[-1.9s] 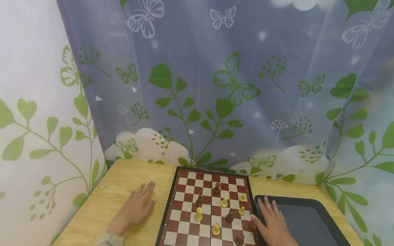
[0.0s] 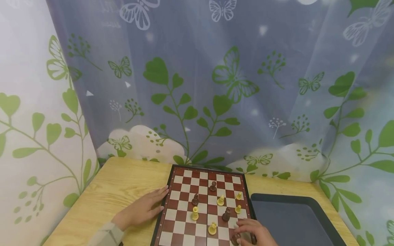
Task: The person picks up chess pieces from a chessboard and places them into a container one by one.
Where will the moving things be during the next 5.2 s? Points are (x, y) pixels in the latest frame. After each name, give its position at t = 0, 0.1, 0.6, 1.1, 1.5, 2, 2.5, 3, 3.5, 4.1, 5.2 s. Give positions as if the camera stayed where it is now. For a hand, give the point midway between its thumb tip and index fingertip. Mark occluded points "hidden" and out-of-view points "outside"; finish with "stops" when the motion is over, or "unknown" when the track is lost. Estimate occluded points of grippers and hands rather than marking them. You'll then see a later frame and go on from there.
dark brown chess piece: (236, 239) (236, 239) (236, 238) (238, 235) (240, 233) (261, 222) (269, 213) (275, 204) (280, 205) (286, 208) (290, 211)
right hand: (233, 230) (233, 229) (233, 229) (235, 225) (240, 221) (258, 215) (266, 206) (271, 198) (275, 200) (281, 203) (284, 205)

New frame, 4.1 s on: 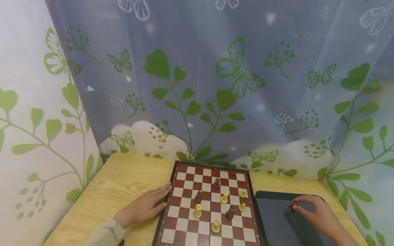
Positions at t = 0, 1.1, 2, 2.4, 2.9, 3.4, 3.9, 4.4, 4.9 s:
right hand: (287, 202) (290, 204) (248, 199) (233, 200) (228, 203) (228, 204) (228, 204) (228, 202) (236, 207)

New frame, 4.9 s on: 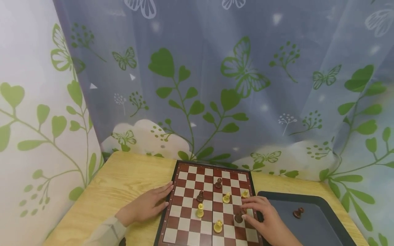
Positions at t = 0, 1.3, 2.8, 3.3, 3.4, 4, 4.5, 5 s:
tall dark brown chess piece: (239, 217) (268, 227) (282, 224) (289, 225) (290, 226) (294, 228) (299, 229) (302, 230)
right hand: (238, 207) (265, 217) (279, 214) (285, 214) (286, 214) (290, 217) (294, 217) (298, 218)

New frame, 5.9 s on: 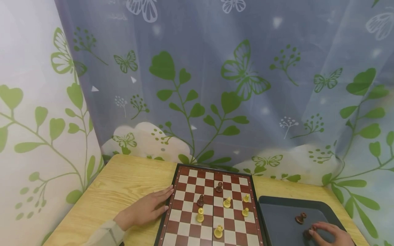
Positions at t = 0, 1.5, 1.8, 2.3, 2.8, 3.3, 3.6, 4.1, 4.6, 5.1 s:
small yellow chess pawn: (245, 212) (245, 212) (245, 212) (245, 212) (245, 213) (245, 212) (245, 210) (254, 207) (273, 211) (286, 216)
right hand: (304, 221) (261, 208) (248, 210) (241, 208) (241, 206) (240, 207) (242, 203) (250, 201) (268, 205) (281, 212)

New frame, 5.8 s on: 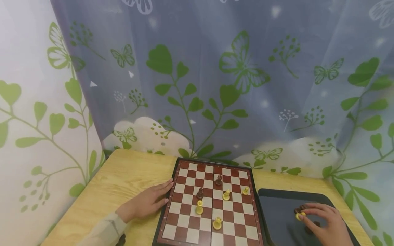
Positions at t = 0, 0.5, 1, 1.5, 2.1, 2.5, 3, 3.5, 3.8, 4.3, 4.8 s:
small yellow chess pawn: (300, 216) (304, 219) (302, 222) (301, 220) (302, 219) (306, 238) stops
right hand: (295, 212) (298, 215) (298, 217) (296, 214) (294, 212) (293, 212) (281, 211) (254, 215) (236, 215) (219, 215) (218, 219)

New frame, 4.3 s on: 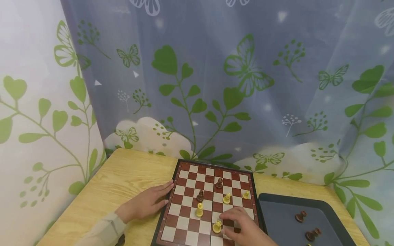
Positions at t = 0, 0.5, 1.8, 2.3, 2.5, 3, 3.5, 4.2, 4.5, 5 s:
tall yellow chess piece: (217, 227) (217, 226) (225, 219) (244, 226) (256, 227) (273, 226) (277, 222) (282, 227) (284, 228) (290, 225)
right hand: (219, 218) (217, 222) (221, 213) (240, 218) (251, 219) (268, 219) (270, 215) (275, 217) (277, 218) (283, 217)

